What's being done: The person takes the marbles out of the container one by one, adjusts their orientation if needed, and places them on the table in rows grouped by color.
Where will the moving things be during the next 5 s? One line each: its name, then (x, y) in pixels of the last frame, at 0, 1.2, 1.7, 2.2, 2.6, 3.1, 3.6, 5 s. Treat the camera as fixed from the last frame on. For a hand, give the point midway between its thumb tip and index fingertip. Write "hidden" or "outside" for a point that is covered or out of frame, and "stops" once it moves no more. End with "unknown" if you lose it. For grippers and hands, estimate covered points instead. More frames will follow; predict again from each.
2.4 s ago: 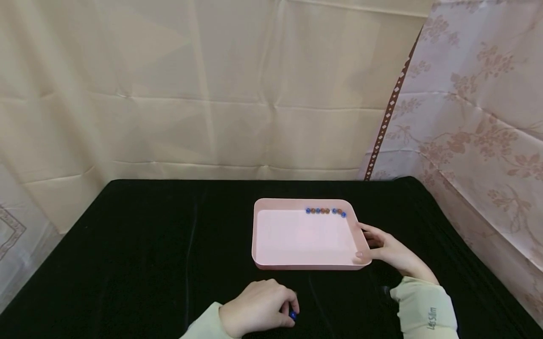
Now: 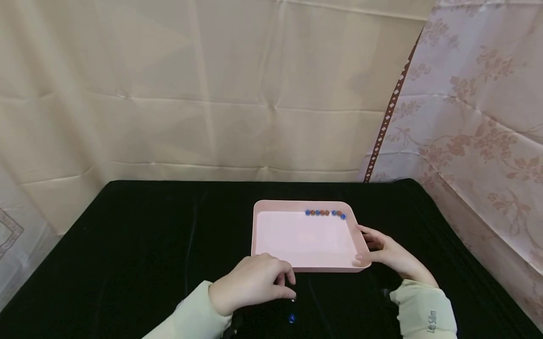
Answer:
left hand: (295, 291) (311, 238) (316, 222) (317, 214) (312, 211) (311, 211) (310, 214) (313, 217)

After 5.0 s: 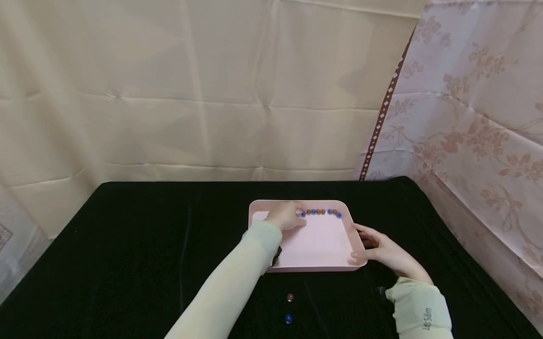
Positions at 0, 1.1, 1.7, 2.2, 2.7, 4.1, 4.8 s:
blue glass marble: (303, 214) hidden (304, 210) (305, 207) (303, 214) (289, 260) (288, 298)
left hand: (308, 217) (306, 223) (309, 213) (310, 209) (309, 217) (295, 264) (295, 304)

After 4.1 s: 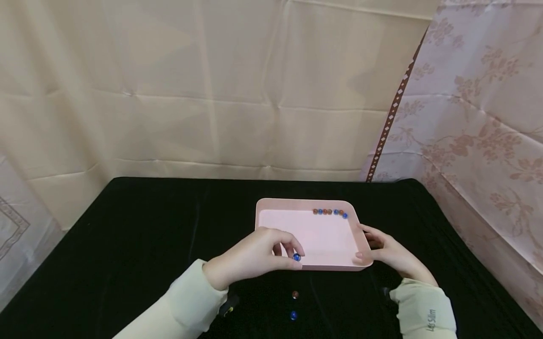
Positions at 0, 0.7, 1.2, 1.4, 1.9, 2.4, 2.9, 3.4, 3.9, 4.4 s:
blue glass marble: (297, 257) (296, 294) (287, 305) (284, 308) (280, 309) (278, 310) (276, 309) (275, 310) (274, 310) (268, 307)
left hand: (302, 262) (302, 300) (293, 310) (289, 313) (285, 313) (282, 316) (280, 313) (279, 316) (280, 314) (284, 291)

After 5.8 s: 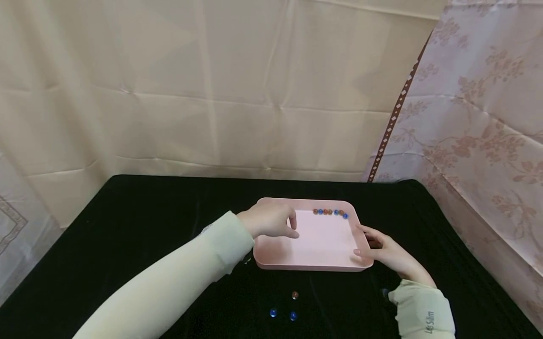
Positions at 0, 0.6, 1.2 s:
left hand: (297, 234) (304, 220) (314, 212)

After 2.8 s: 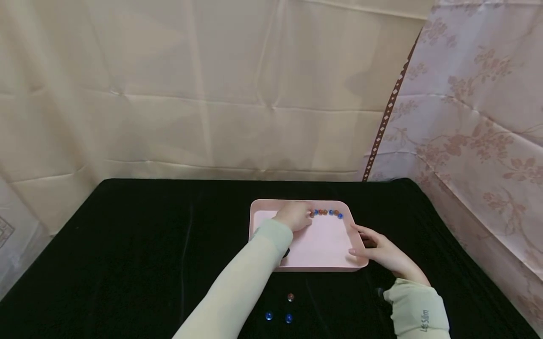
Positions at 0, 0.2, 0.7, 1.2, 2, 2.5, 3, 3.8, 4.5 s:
amber glass marble: (311, 213) (312, 216) (310, 221) (312, 224) (306, 217) (298, 229) (293, 253) (278, 284) (272, 289)
left hand: (314, 218) (315, 221) (314, 225) (316, 227) (309, 221) (300, 234) (294, 258) (281, 289) (275, 294)

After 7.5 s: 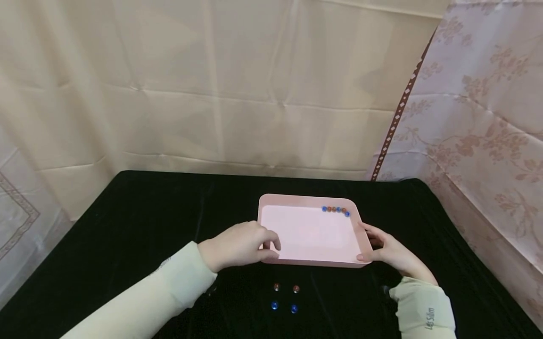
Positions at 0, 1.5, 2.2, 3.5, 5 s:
blue glass marble: (324, 209) (324, 209) (324, 209) (324, 210) (307, 209)
left hand: (279, 254) (310, 217) (323, 210) (326, 211) (308, 214)

